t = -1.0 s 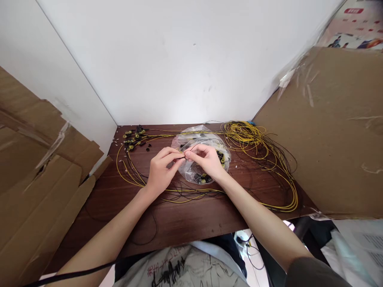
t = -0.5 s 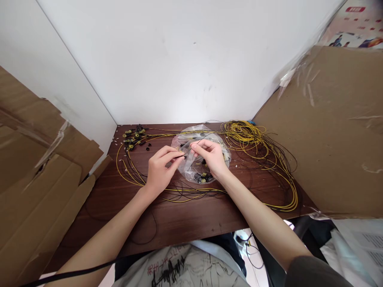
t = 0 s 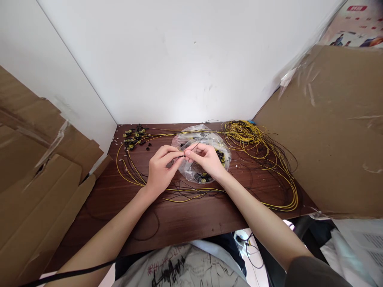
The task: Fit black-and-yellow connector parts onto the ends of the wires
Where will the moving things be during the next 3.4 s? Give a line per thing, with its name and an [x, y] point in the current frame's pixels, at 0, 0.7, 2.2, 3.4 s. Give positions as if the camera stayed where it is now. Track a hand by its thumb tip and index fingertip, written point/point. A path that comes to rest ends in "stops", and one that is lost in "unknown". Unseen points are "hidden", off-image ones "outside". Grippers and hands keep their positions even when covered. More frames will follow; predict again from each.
thin black wire: [157, 217] [158, 215] [149, 177] [147, 182]
left hand: [182, 158]/[186, 157] [179, 156]/[182, 140] [176, 148]/[179, 149] [184, 154]/[184, 152]
right hand: [185, 153]/[185, 154] [190, 146]/[189, 152] [204, 133]/[201, 141] [186, 151]/[183, 155]

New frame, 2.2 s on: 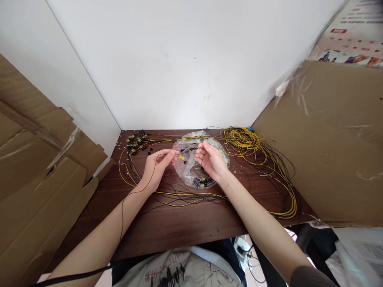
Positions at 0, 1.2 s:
left hand: [176, 153]/[179, 154] [184, 159]/[183, 157]
right hand: [203, 140]/[200, 147] [186, 156]/[182, 160]

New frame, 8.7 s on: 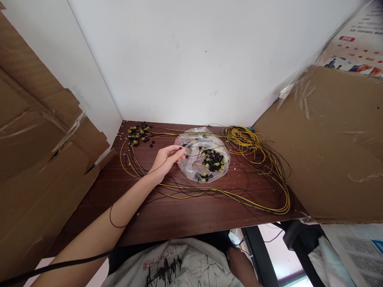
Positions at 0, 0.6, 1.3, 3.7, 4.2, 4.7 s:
thin black wire: [150, 172] [152, 171] [160, 211] stops
white folded tissue: hidden [221, 207] [208, 183] hidden hidden hidden
left hand: [187, 150]/[187, 151] [188, 151]/[187, 151] [172, 152]/[184, 140] [187, 146]/[194, 157] [185, 144]/[193, 156] [182, 149]/[184, 151]

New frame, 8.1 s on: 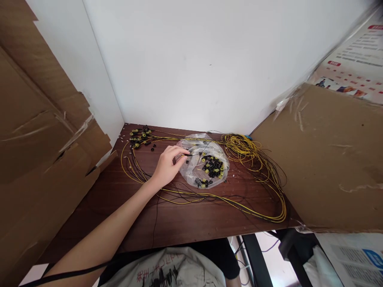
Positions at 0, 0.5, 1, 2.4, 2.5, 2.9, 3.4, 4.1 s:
thin black wire: [157, 212] [157, 212] [156, 213] [149, 216] [147, 217] [152, 209] [143, 211] [144, 212]
black-and-yellow connector: [187, 155] [185, 155] [187, 158] [190, 159] [190, 159] [189, 160] [186, 161] [188, 164]
left hand: [186, 157]/[190, 155] [186, 158]/[190, 156] [188, 161]/[192, 160] [190, 162]/[192, 159] [190, 162]/[192, 160] [189, 162]/[191, 160] [189, 165]/[188, 162] [189, 166]/[188, 163]

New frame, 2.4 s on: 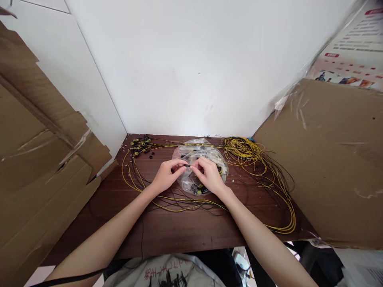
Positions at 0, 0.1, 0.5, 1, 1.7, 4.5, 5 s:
thin black wire: [143, 223] [141, 224] [146, 216] [138, 218] [140, 218] [141, 227] [140, 225]
black-and-yellow connector: [186, 165] [185, 165] [184, 166] [181, 167] [184, 170] stops
left hand: [185, 168]/[188, 165] [185, 168]/[188, 165] [184, 168]/[187, 166] [184, 171]/[184, 168] [184, 172]/[184, 169] [185, 175]/[187, 173] [185, 175]/[187, 173]

